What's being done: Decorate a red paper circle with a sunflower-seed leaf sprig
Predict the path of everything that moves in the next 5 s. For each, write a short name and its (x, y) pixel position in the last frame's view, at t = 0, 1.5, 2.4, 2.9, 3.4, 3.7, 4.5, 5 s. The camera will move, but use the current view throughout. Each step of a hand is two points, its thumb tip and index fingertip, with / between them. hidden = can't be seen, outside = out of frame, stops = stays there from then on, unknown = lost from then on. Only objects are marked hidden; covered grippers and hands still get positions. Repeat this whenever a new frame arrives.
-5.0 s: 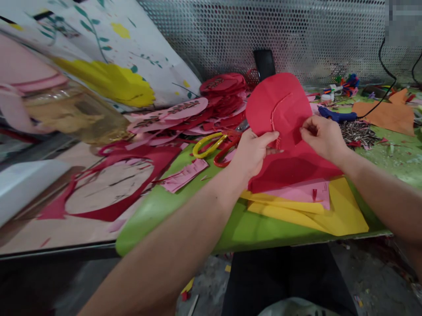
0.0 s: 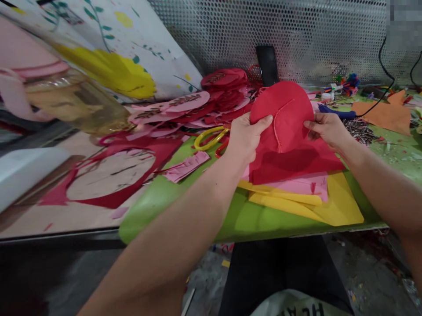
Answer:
red paper circle with string stem: (282, 117) (281, 107) (268, 93) (280, 100) (280, 99) (280, 99) (264, 92) (282, 114)
left hand: (274, 118)/(271, 111) (281, 122)/(274, 118) (270, 108)/(261, 109) (277, 113)/(271, 115) (277, 113)/(270, 114) (277, 112)/(271, 114) (264, 102)/(258, 105) (274, 115)/(275, 123)
right hand: (301, 124)/(306, 126) (298, 119)/(301, 127) (300, 130)/(304, 122) (293, 124)/(301, 132) (293, 133)/(300, 134) (295, 135)/(302, 134) (307, 134)/(303, 135) (313, 102)/(305, 121)

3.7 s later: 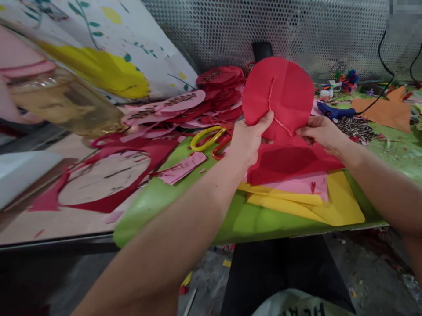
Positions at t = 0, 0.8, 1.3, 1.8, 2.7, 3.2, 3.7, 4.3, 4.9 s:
red paper circle with string stem: (278, 98) (262, 91) (282, 112) (292, 150) (294, 155) (292, 149) (294, 152) stops
left hand: (276, 112)/(269, 114) (262, 102)/(257, 105) (272, 115)/(274, 123) (265, 121)/(266, 120) (295, 145)/(294, 138) (284, 137)/(280, 149) (275, 136)/(278, 138) (282, 148)/(283, 148) (282, 147)/(284, 146)
right hand: (295, 134)/(301, 134) (306, 133)/(303, 134) (312, 100)/(304, 120) (298, 135)/(300, 133) (301, 143)/(291, 145) (299, 145)/(286, 140) (303, 130)/(303, 126) (301, 132)/(300, 131) (342, 109)/(334, 103)

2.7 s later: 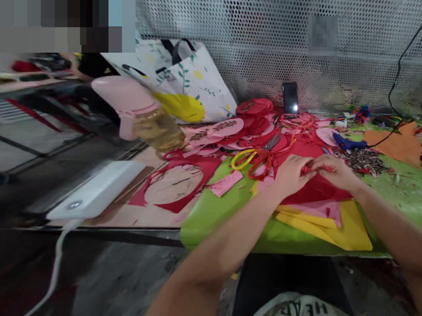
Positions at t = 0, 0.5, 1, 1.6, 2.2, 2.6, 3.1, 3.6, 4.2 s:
blue hot glue gun: (349, 143) (349, 143) (349, 143) (349, 143) (349, 143) (342, 142) (347, 136) (338, 134) (336, 137)
small pink paper circle: (327, 136) (327, 136) (327, 136) (327, 136) (327, 136) (327, 136) (329, 128) (321, 129) (324, 132)
left hand: (313, 171)/(313, 164) (305, 164)/(300, 173) (297, 161)/(299, 163) (301, 171)/(302, 170) (302, 171)/(303, 169) (300, 170)/(302, 169) (300, 171)/(302, 170) (296, 164)/(299, 161) (312, 143)/(321, 140)
right hand: (319, 170)/(311, 172) (318, 172)/(307, 168) (320, 159)/(320, 154) (318, 160)/(317, 158) (355, 140)/(348, 134) (344, 146)/(346, 141) (356, 142)/(350, 134) (346, 141)/(341, 133) (346, 137)/(340, 136)

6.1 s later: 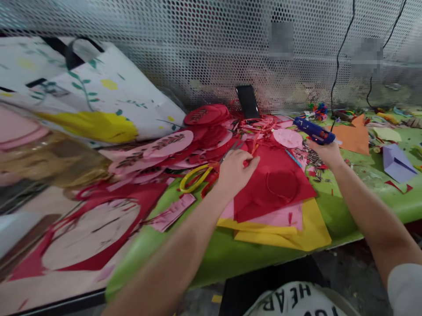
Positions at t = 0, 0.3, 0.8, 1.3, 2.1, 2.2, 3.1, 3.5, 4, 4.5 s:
blue hot glue gun: (315, 132) (309, 148) (296, 176) (295, 173) (294, 173) (294, 173) (292, 175) (294, 173) stops
left hand: (256, 158)/(252, 165) (258, 182)/(259, 184) (270, 205)/(269, 196) (272, 209)/(271, 196) stops
right hand: (307, 141)/(312, 134) (304, 156)/(302, 149) (293, 182)/(291, 174) (290, 182)/(294, 173) (288, 181)/(293, 173) (288, 181)/(292, 173) (287, 182)/(292, 173) (287, 181)/(293, 173) (287, 182)/(292, 174) (286, 179)/(293, 172)

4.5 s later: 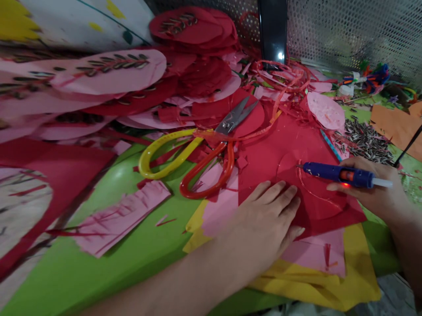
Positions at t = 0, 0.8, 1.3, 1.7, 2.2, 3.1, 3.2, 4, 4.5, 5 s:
blue hot glue gun: (339, 174) (337, 177) (341, 176) (347, 170) (344, 169) (346, 167) (343, 167) (340, 164) stops
right hand: (328, 185)/(336, 173) (329, 187)/(335, 176) (330, 187)/(337, 173) (337, 184)/(345, 168) (336, 180)/(344, 169) (333, 178)/(344, 166) (333, 180)/(342, 167) (331, 174)/(340, 164) (330, 179)/(338, 166) (330, 178)/(340, 166)

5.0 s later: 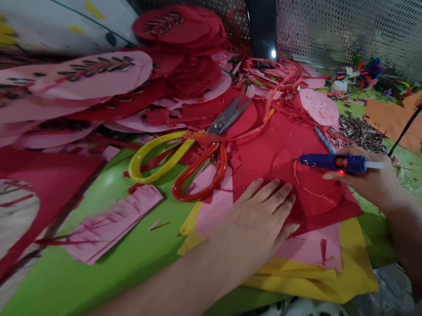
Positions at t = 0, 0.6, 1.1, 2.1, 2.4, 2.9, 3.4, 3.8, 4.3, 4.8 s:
right hand: (325, 174)/(334, 162) (327, 175)/(338, 164) (330, 176)/(339, 164) (328, 171)/(335, 156) (327, 175)/(336, 162) (325, 167)/(332, 157) (333, 177)/(339, 161) (327, 175)/(336, 164) (332, 177)/(340, 165) (327, 175)/(339, 167)

